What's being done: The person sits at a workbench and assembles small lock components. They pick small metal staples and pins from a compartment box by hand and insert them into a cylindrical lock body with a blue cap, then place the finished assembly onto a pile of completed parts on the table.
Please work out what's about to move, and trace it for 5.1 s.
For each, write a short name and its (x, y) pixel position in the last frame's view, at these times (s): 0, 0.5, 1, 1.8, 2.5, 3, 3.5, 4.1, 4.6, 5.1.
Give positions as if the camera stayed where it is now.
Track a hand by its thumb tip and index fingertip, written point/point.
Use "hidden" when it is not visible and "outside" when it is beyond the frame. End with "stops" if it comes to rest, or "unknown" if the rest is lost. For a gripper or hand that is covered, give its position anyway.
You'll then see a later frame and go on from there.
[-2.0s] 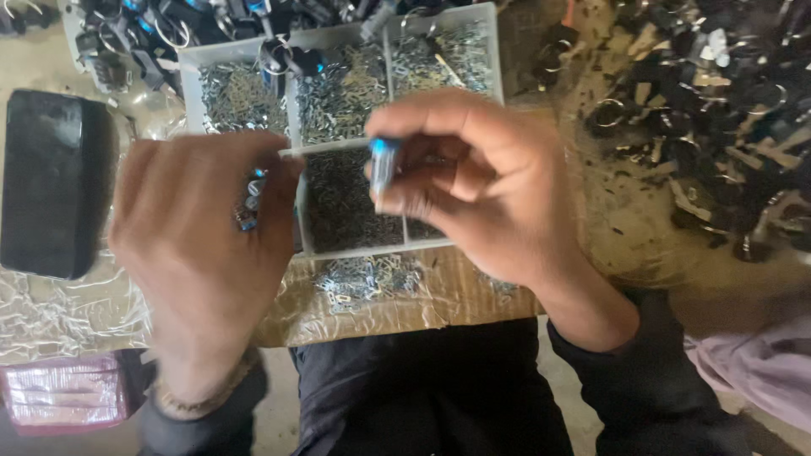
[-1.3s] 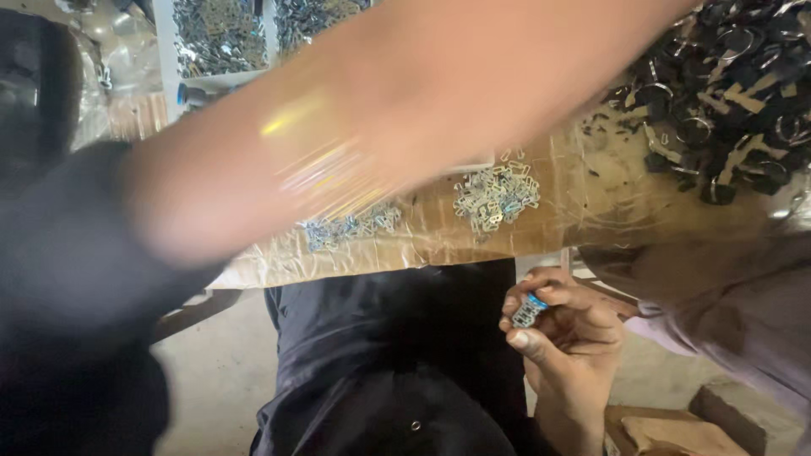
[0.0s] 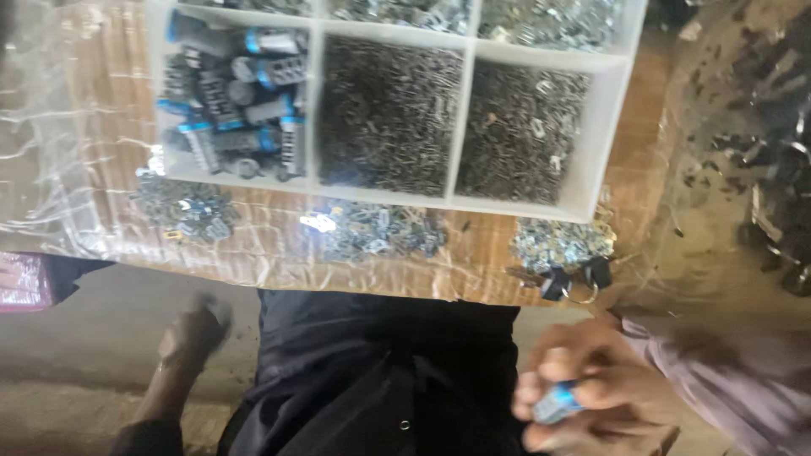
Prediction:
grey lock cylinder with blue cap: (556, 403) (534, 391) (548, 384) (428, 359) (425, 362) (429, 363) (449, 357) (456, 374) (528, 374) (481, 365)
left hand: (233, 304)/(234, 307) (395, 336)/(417, 306) (468, 315)/(493, 265) (386, 383)/(381, 366) (288, 292)/(282, 287) (240, 243)/(220, 242) (361, 313)/(357, 307) (415, 376)/(432, 338) (448, 311)/(473, 277) (445, 369)/(439, 353)
right hand: (541, 435)/(579, 400) (545, 401)/(536, 358) (537, 418)/(581, 379) (431, 377)/(437, 340) (425, 394)/(436, 339) (421, 391)/(435, 335) (439, 380)/(461, 329) (459, 390)/(470, 357) (528, 412)/(555, 370) (480, 396)/(501, 340)

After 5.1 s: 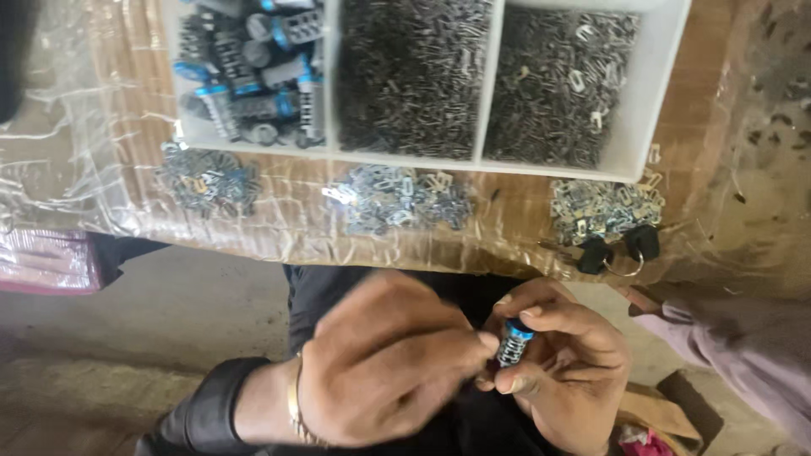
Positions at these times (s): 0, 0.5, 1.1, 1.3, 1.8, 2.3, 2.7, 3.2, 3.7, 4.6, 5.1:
grey lock cylinder with blue cap: (512, 345) (484, 327) (459, 333) (450, 320) (459, 319) (459, 321) (481, 342) (546, 362) (581, 379) (540, 364) (584, 352)
left hand: (475, 345)/(468, 328) (438, 367)/(436, 349) (318, 270)/(314, 255) (320, 277)/(319, 263) (208, 264)/(175, 249) (416, 339)/(417, 324) (455, 354)/(460, 344) (496, 324)/(533, 272) (500, 277)/(527, 222) (461, 301)/(489, 272) (460, 294)/(488, 261)
right hand: (511, 376)/(533, 319) (476, 360)/(491, 309) (456, 351)/(465, 300) (451, 345)/(460, 291) (452, 346)/(470, 284) (457, 348)/(468, 298) (472, 372)/(492, 318) (544, 390)/(558, 343) (577, 404)/(605, 352) (529, 387)/(561, 340) (561, 385)/(610, 335)

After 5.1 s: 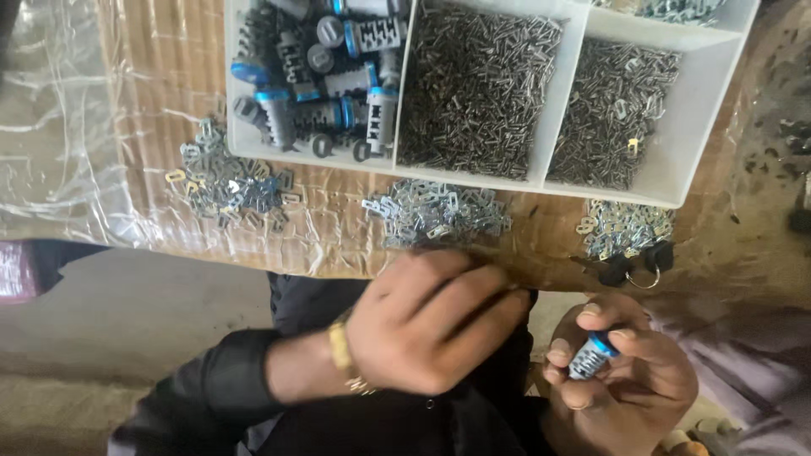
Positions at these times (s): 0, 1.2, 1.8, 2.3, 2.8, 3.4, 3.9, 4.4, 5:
grey lock cylinder with blue cap: (590, 357) (482, 341) (473, 330) (456, 326) (674, 338) (504, 307) hidden hidden hidden
black-headed keys on a ring: (635, 266) (635, 266) (635, 266) (635, 266) (643, 264) (445, 329) hidden hidden hidden
left hand: (487, 306)/(523, 275) (327, 281)/(328, 258) (353, 328)/(355, 324) (442, 370)/(467, 359) (580, 334)/(604, 290) (415, 325)/(440, 293) (415, 380)/(450, 361) (294, 171)/(300, 116) (450, 147)/(470, 115)
right hand: (568, 389)/(616, 341) (475, 368)/(498, 325) (471, 355)/(494, 304) (465, 352)/(477, 315) (669, 346)/(677, 336) (554, 328)/(557, 296) (471, 381)/(486, 296) (532, 115)/(560, 17) (581, 56)/outside

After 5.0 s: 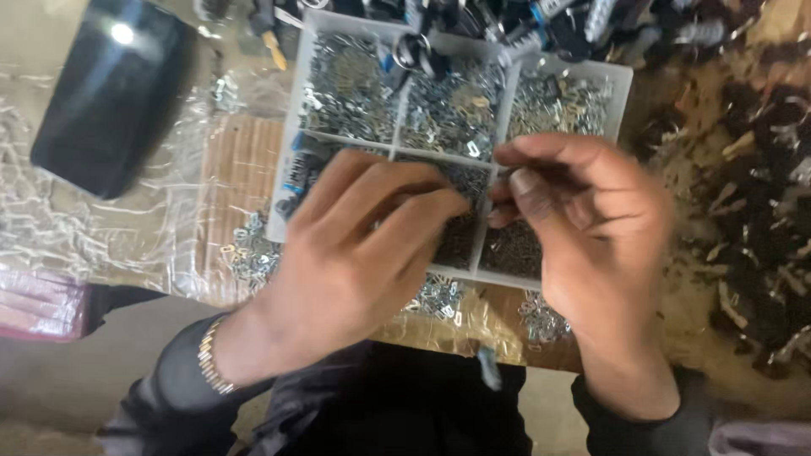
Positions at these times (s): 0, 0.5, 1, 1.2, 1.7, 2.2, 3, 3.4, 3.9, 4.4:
grey lock cylinder with blue cap: (489, 367) hidden hidden hidden (573, 185) (525, 180) (530, 193) (520, 211) (514, 217) (517, 222)
left hand: (422, 241)/(432, 221) (459, 375)/(467, 360) (401, 342)/(419, 316) (394, 379)/(421, 342) (454, 260)/(456, 200) (432, 212)/(429, 200) (481, 219)/(466, 195) (476, 225)/(472, 202) (485, 229)/(474, 210) (483, 233)/(481, 212)
right hand: (515, 186)/(511, 155) (524, 172)/(529, 149) (515, 186)/(518, 168) (510, 196)/(510, 177) (558, 199)/(542, 176) (544, 199)/(538, 152) (532, 211)/(554, 173) (508, 228)/(542, 180) (512, 235)/(534, 204) (509, 234)/(541, 204)

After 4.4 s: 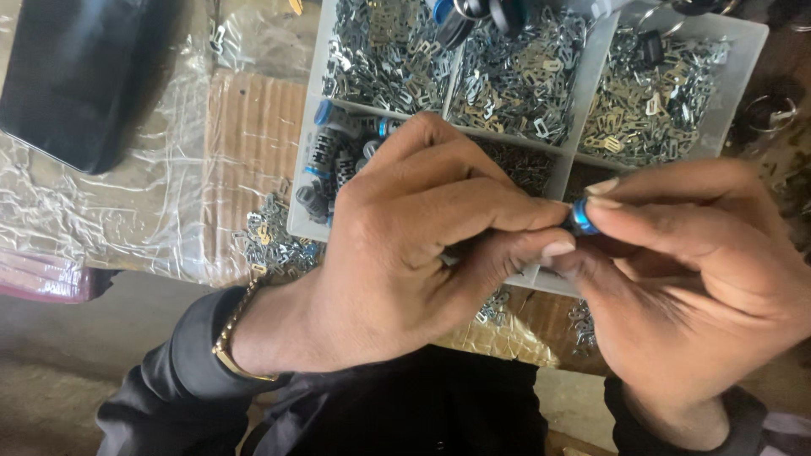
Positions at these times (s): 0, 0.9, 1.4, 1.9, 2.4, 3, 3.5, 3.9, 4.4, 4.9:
grey lock cylinder with blue cap: (579, 218) (592, 198) (577, 211) (594, 205) (597, 211) (595, 195) (580, 208) (564, 223) (534, 277) (530, 227)
left hand: (550, 237)/(551, 212) (535, 214)/(521, 186) (528, 225)/(521, 201) (551, 209)/(532, 177) (557, 225)/(542, 203) (526, 198)/(528, 172) (535, 227)/(539, 196) (527, 238)/(536, 201) (505, 285)/(511, 257) (478, 221)/(478, 197)
right hand: (566, 230)/(615, 199) (568, 223)/(622, 166) (568, 228)/(613, 180) (567, 223)/(622, 179) (569, 232)/(630, 192) (575, 225)/(631, 167) (571, 226)/(616, 180) (555, 229)/(591, 202) (534, 276)/(560, 251) (525, 246)/(557, 200)

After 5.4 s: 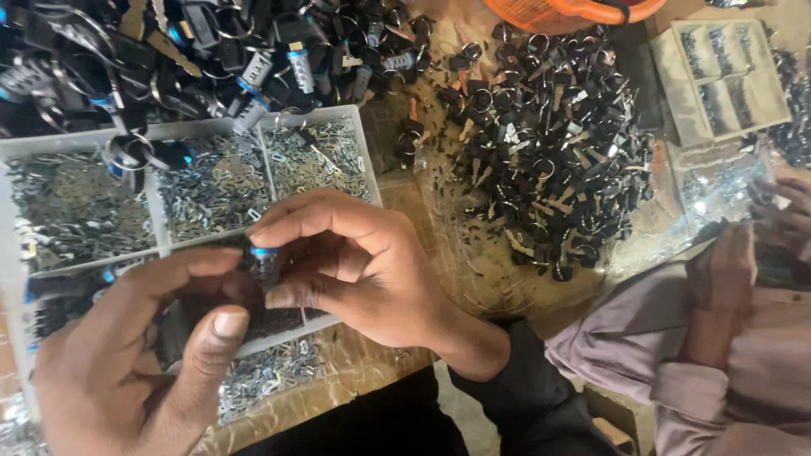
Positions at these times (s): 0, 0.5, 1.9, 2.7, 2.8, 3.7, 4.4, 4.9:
grey lock cylinder with blue cap: (265, 267) (269, 264) (297, 274) stops
left hand: (242, 298)/(227, 260) (260, 284)/(233, 263) (291, 292)/(272, 267) (284, 290)/(265, 267) (283, 290)/(264, 268) stops
right hand: (282, 292)/(275, 251) (453, 176)/(459, 141) (648, 57)/(648, 55) (661, 33)/(663, 38) (662, 27)/(658, 35) (652, 33)/(667, 14) (656, 26)/(664, 17) (664, 25)/(668, 12)

